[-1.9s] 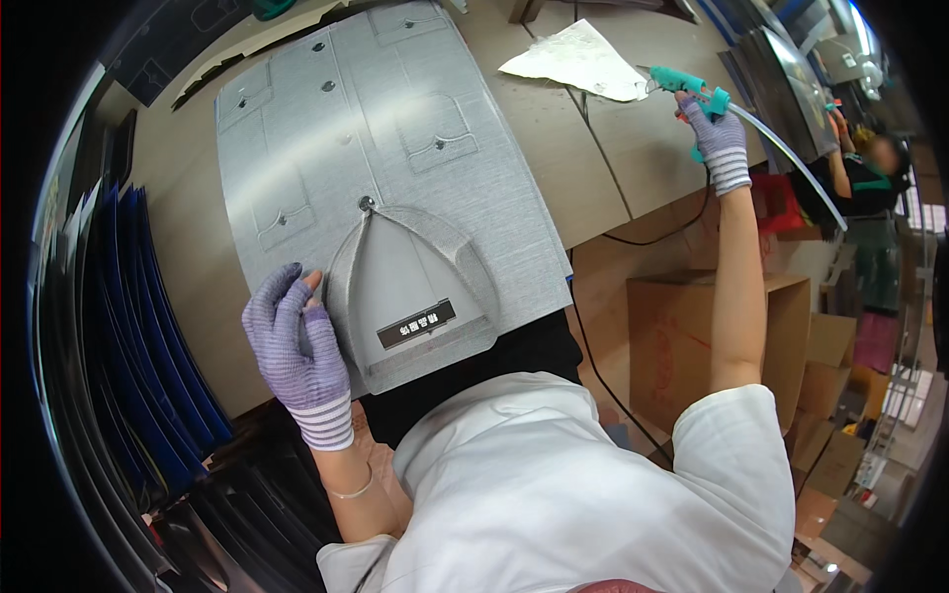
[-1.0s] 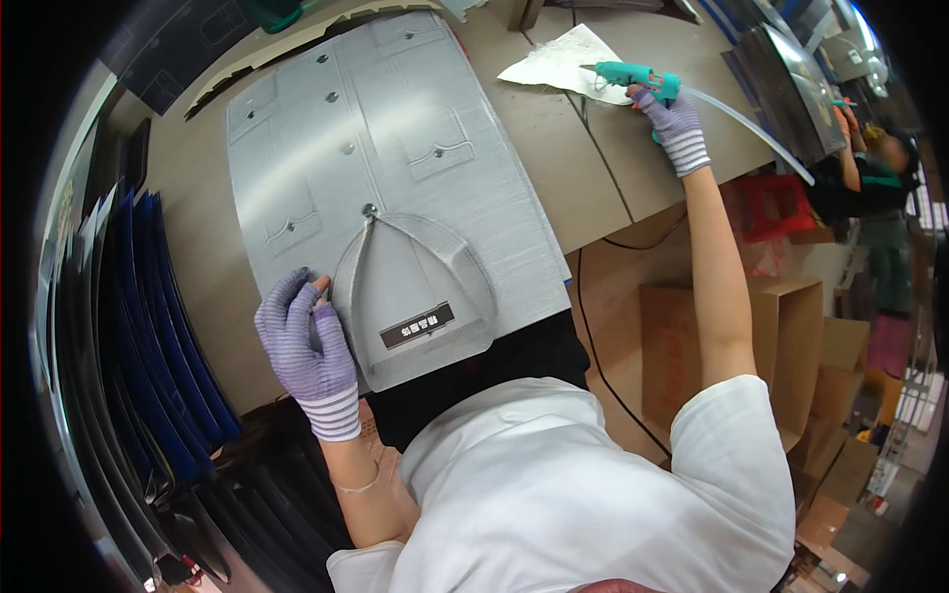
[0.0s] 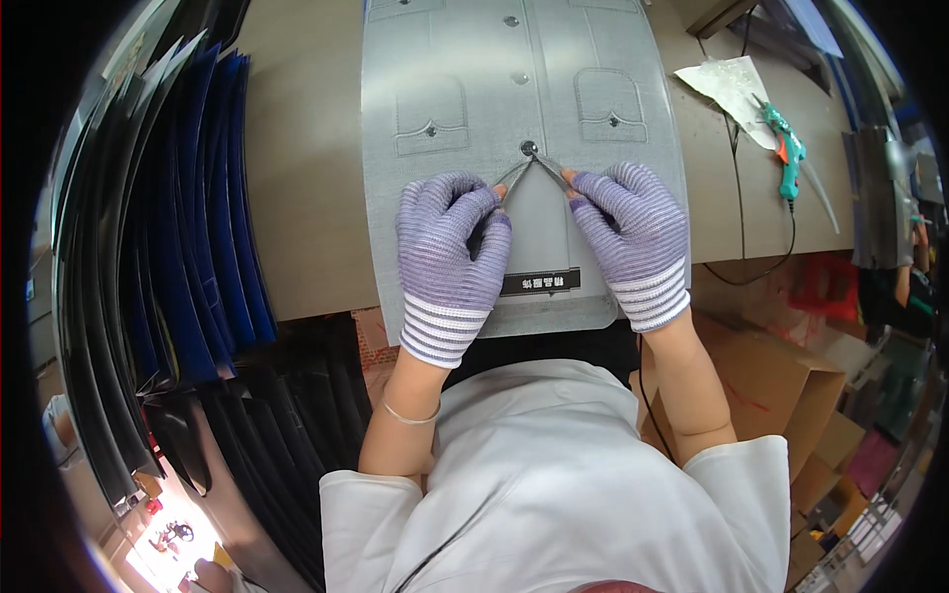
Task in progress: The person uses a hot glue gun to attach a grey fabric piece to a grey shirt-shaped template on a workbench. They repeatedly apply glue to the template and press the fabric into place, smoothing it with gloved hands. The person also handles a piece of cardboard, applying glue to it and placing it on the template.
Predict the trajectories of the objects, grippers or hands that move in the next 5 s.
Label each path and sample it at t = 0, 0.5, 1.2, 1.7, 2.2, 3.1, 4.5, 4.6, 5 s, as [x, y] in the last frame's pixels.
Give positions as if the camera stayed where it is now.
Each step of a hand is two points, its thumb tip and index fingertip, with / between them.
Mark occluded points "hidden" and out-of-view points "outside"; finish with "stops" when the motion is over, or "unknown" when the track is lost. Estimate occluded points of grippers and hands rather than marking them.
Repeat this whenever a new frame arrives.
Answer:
teal hot glue gun: [786, 141] [786, 141] [786, 141] [786, 141] [786, 141] [790, 138] [601, 306] [612, 304] [609, 318]
grey shirt template with finished collar: [522, 141] [535, 139] outside [56, 366] hidden hidden hidden hidden hidden
grey collar strip with brown cardboard back: hidden hidden hidden hidden outside [573, 205] [562, 215] stops
left hand: [491, 217]/[491, 192] [521, 290]/[493, 272] [362, 409]/[410, 341] unknown
right hand: [574, 201]/[575, 180] [686, 158]/[698, 121] unknown

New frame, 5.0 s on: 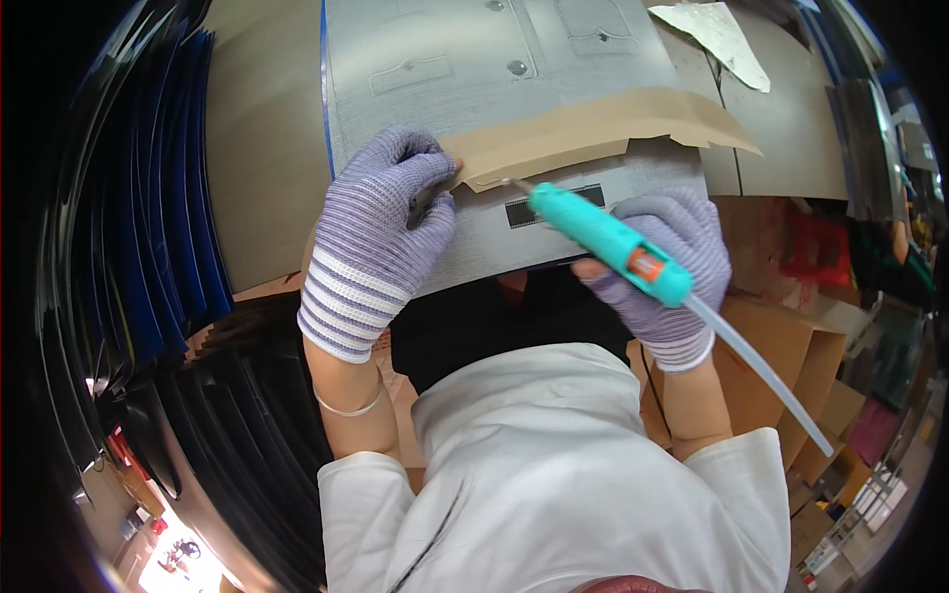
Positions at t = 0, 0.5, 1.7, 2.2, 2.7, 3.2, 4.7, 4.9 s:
teal hot glue gun: [611, 243] [647, 237] [664, 232] [710, 215] [705, 217] [615, 233] [771, 66] [771, 66]
grey collar strip with brown cardboard back: [541, 142] [543, 142] [548, 138] [547, 141] [544, 142] [543, 140] [564, 175] [544, 178]
left hand: [438, 198]/[454, 159] [437, 197]/[455, 158] [440, 195]/[455, 158] [438, 198]/[453, 160] [433, 196]/[449, 159] [429, 198]/[451, 162] [440, 243]/[438, 180] [449, 249]/[440, 181]
right hand: [566, 264]/[611, 232] [593, 253]/[637, 229] [609, 249]/[654, 233] [669, 222]/[697, 236] [659, 220]/[695, 237] [567, 245]/[615, 237] [760, 186]/[776, 159] [658, 188]/[660, 144]

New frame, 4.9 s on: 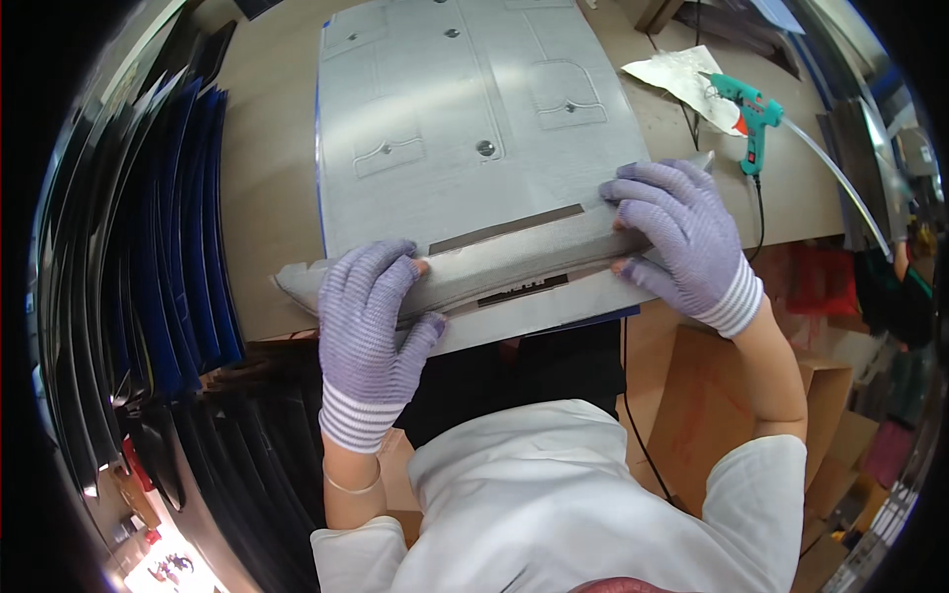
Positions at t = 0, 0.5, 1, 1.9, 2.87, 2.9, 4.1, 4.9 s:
grey shirt template: [482, 148] [482, 148] [482, 148] [485, 157] [463, 150] [462, 150] [466, 133] [461, 131]
grey collar strip with brown cardboard back: [512, 258] [537, 354] [530, 330] [518, 330] [497, 310] [497, 310] [508, 304] [492, 291]
left hand: [430, 320]/[417, 264] [465, 390]/[472, 378] [458, 364]/[470, 343] [471, 362]/[468, 337] [444, 342]/[438, 319] [444, 341]/[437, 319] [391, 327]/[400, 303] [427, 240]/[411, 183]
right hand: [627, 258]/[625, 216] [633, 330]/[622, 334] [614, 310]/[603, 312] [515, 354]/[492, 342] [503, 326]/[471, 318] [494, 332]/[465, 323] [647, 250]/[622, 244] [551, 203]/[551, 150]

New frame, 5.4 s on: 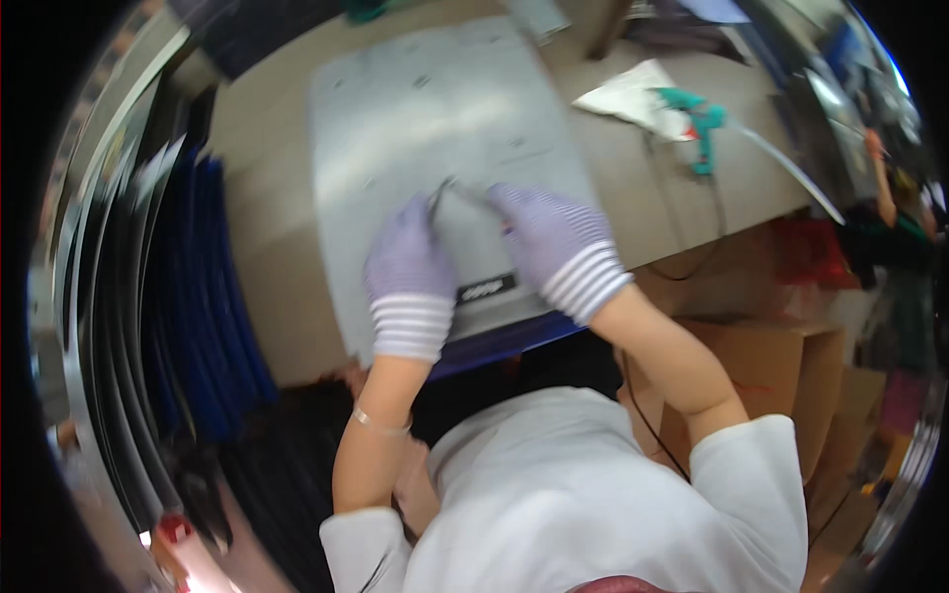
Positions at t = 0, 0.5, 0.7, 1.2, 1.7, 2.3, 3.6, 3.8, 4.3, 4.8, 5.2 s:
teal hot glue gun: [697, 116] [697, 116] [698, 113] [483, 301] [466, 302] [470, 314] [508, 222] [501, 242] [501, 214] [488, 255] [496, 237]
grey collar strip with brown cardboard back: [494, 316] [498, 337] [493, 335] [464, 341] [442, 340] [447, 343] [474, 334] stops
left hand: [425, 239]/[422, 207] [402, 268]/[380, 238] [369, 276]/[351, 247] [361, 270]/[340, 242] [346, 278]/[335, 248] [354, 276]/[338, 248] [376, 277]/[351, 240] [385, 277]/[366, 239] [386, 274]/[371, 243] [395, 275]/[378, 241] [397, 274]/[381, 242]
right hand: [513, 222]/[503, 197] [728, 157]/[742, 146] [681, 121]/[698, 126] [508, 341]/[525, 295] [506, 344]/[508, 293] [495, 337]/[506, 295] [509, 263]/[527, 229] [508, 292]/[515, 266] [501, 254]/[504, 241] [493, 270]/[503, 268] [504, 272]/[512, 250]

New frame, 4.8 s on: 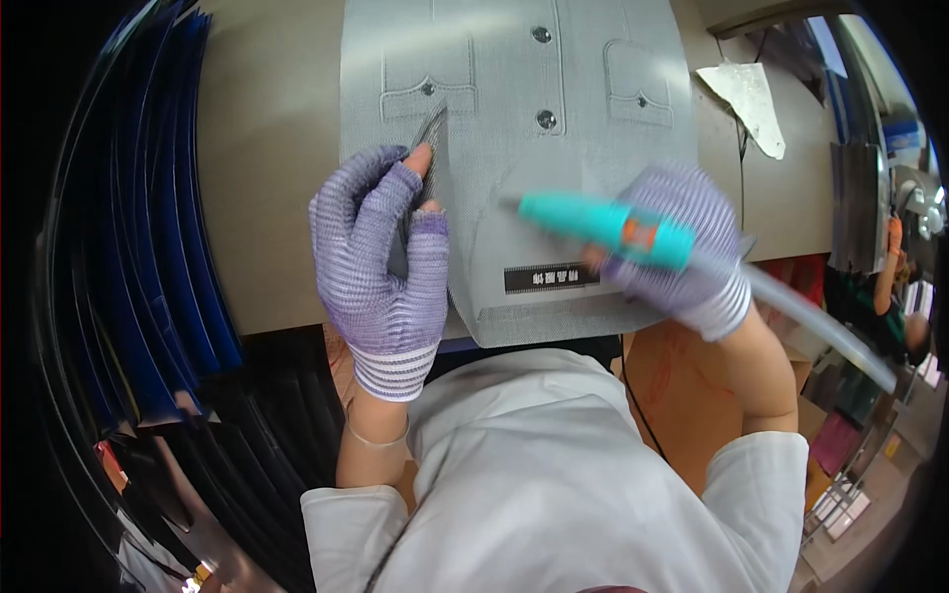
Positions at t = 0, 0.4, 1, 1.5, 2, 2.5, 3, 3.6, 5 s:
teal hot glue gun: [608, 227] [614, 200] [660, 166] [865, 219] [857, 264] [859, 251] [681, 216] [647, 194] [759, 211]
grey collar strip with brown cardboard back: [549, 323] [549, 320] [547, 316] [504, 291] [477, 279] [496, 285] [542, 313] [552, 329] [560, 304]
left hand: [435, 208]/[422, 154] [438, 208]/[429, 157] [435, 206]/[422, 159] [368, 214]/[367, 170] [355, 203]/[362, 159] [374, 205]/[380, 155] [399, 219]/[405, 172] [419, 226]/[416, 172] [813, 335]/[824, 306]
right hand: [586, 239]/[585, 234] [585, 240]/[597, 212] [636, 191]/[640, 169] [867, 221]/[845, 205] [867, 271]/[851, 255] [867, 256]/[842, 249] [654, 245]/[684, 216] [599, 237]/[645, 196] [739, 270]/[757, 218]

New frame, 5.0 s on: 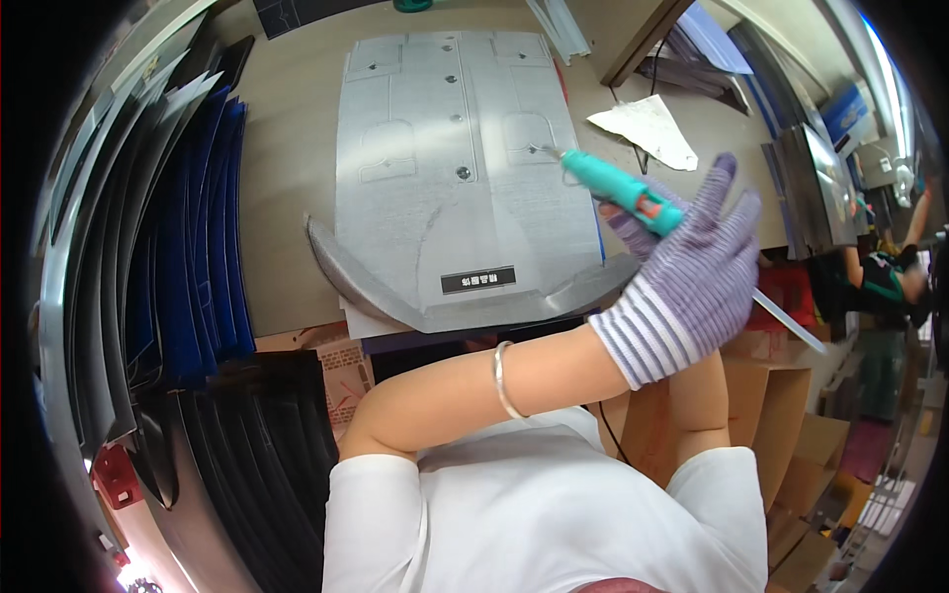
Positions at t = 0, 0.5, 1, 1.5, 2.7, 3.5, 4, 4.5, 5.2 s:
teal hot glue gun: [624, 190] [692, 168] [544, 201] [533, 167] [696, 150] [714, 162] [705, 166] [709, 167] [716, 174]
grey shirt template: [463, 169] [463, 169] [463, 169] [463, 169] [484, 153] stops
left hand: [727, 281]/[729, 252] [748, 314]/[749, 297] [582, 382]/[591, 366] [399, 358]/[405, 335] [394, 311]/[399, 292] [392, 311]/[396, 292] [393, 307]/[398, 290] [386, 311]/[392, 292] [381, 313]/[390, 296]
right hand: [618, 238]/[631, 199] [688, 173]/[651, 168] [532, 226]/[541, 211] [517, 188]/[536, 174] [687, 150]/[687, 161] [707, 156]/[705, 171] [696, 162]/[700, 176] [699, 163]/[707, 176] [708, 172]/[706, 178]

